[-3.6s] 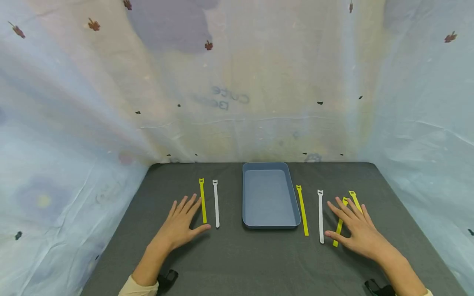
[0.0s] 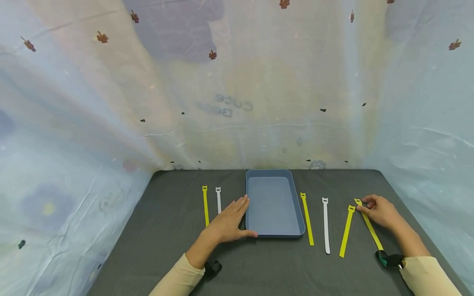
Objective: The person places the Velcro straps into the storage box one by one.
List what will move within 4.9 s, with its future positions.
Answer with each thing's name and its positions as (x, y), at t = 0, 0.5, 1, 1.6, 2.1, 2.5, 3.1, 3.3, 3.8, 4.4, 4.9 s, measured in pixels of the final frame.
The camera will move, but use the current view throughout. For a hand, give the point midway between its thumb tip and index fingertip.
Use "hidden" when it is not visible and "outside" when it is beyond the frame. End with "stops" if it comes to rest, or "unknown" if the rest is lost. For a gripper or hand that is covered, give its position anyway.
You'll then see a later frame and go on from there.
yellow Velcro strap: (370, 225) (370, 226) (370, 226) (368, 220) (358, 210) (343, 200) (308, 190) (296, 189) (272, 196) (261, 197) (259, 197)
right hand: (360, 205) (362, 209) (362, 211) (360, 203) (350, 195) (337, 186) (307, 178) (296, 177) (272, 184) (259, 182) (257, 184)

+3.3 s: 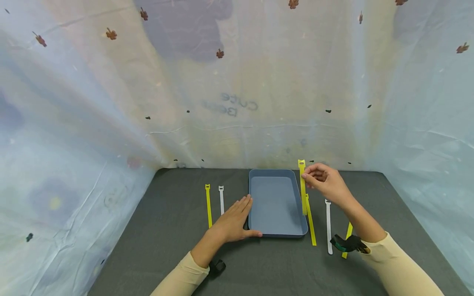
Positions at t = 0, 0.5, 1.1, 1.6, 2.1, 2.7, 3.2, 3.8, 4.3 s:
yellow Velcro strap: (303, 188) (278, 195) (265, 197) (263, 197) (257, 202) (254, 204) stops
right hand: (301, 177) (276, 183) (263, 182) (260, 183) (255, 189) (253, 192) (254, 192) (266, 189) (282, 192)

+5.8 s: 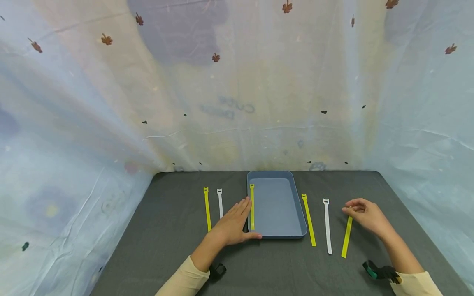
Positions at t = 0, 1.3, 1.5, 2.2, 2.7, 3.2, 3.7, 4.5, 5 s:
yellow Velcro strap: (347, 233) (348, 233) (348, 233) (352, 234) (350, 228) (335, 219) (314, 208) (284, 201) (270, 203)
right hand: (343, 209) (348, 220) (347, 220) (345, 220) (337, 213) (323, 203) (310, 193) (282, 186) (267, 188)

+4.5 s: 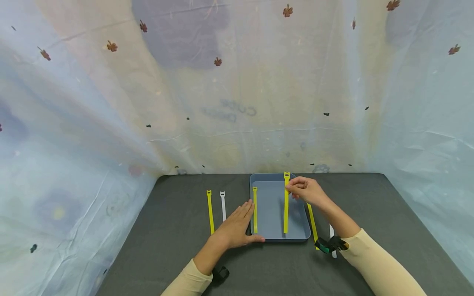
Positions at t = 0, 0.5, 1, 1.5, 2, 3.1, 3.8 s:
yellow Velcro strap: (287, 203) (273, 205) (267, 207) (265, 209) stops
right hand: (285, 188) (269, 190) (263, 193) (262, 196) (260, 198) (261, 198) (288, 198)

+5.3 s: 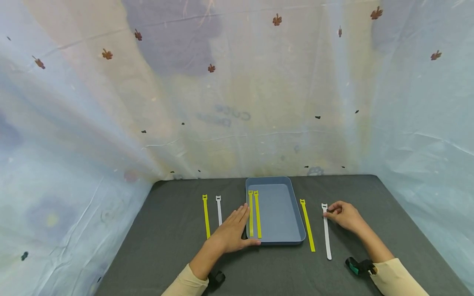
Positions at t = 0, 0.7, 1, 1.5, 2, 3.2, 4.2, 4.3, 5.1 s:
white Velcro strap: (327, 232) (327, 230) (328, 230) (329, 230) (330, 231) (327, 230) (319, 217) (316, 214) (287, 206)
right hand: (326, 213) (326, 214) (325, 214) (325, 214) (324, 214) (317, 208) (315, 195) (312, 192) (287, 185)

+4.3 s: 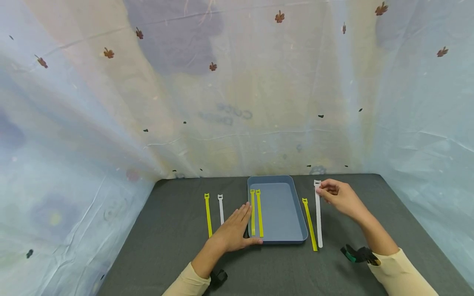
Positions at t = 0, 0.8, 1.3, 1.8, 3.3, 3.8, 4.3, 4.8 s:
white Velcro strap: (318, 215) (290, 206) (278, 207) (272, 210) (266, 213) stops
right hand: (315, 192) (289, 184) (275, 186) (268, 189) (263, 196) (263, 196) (265, 193) (275, 190)

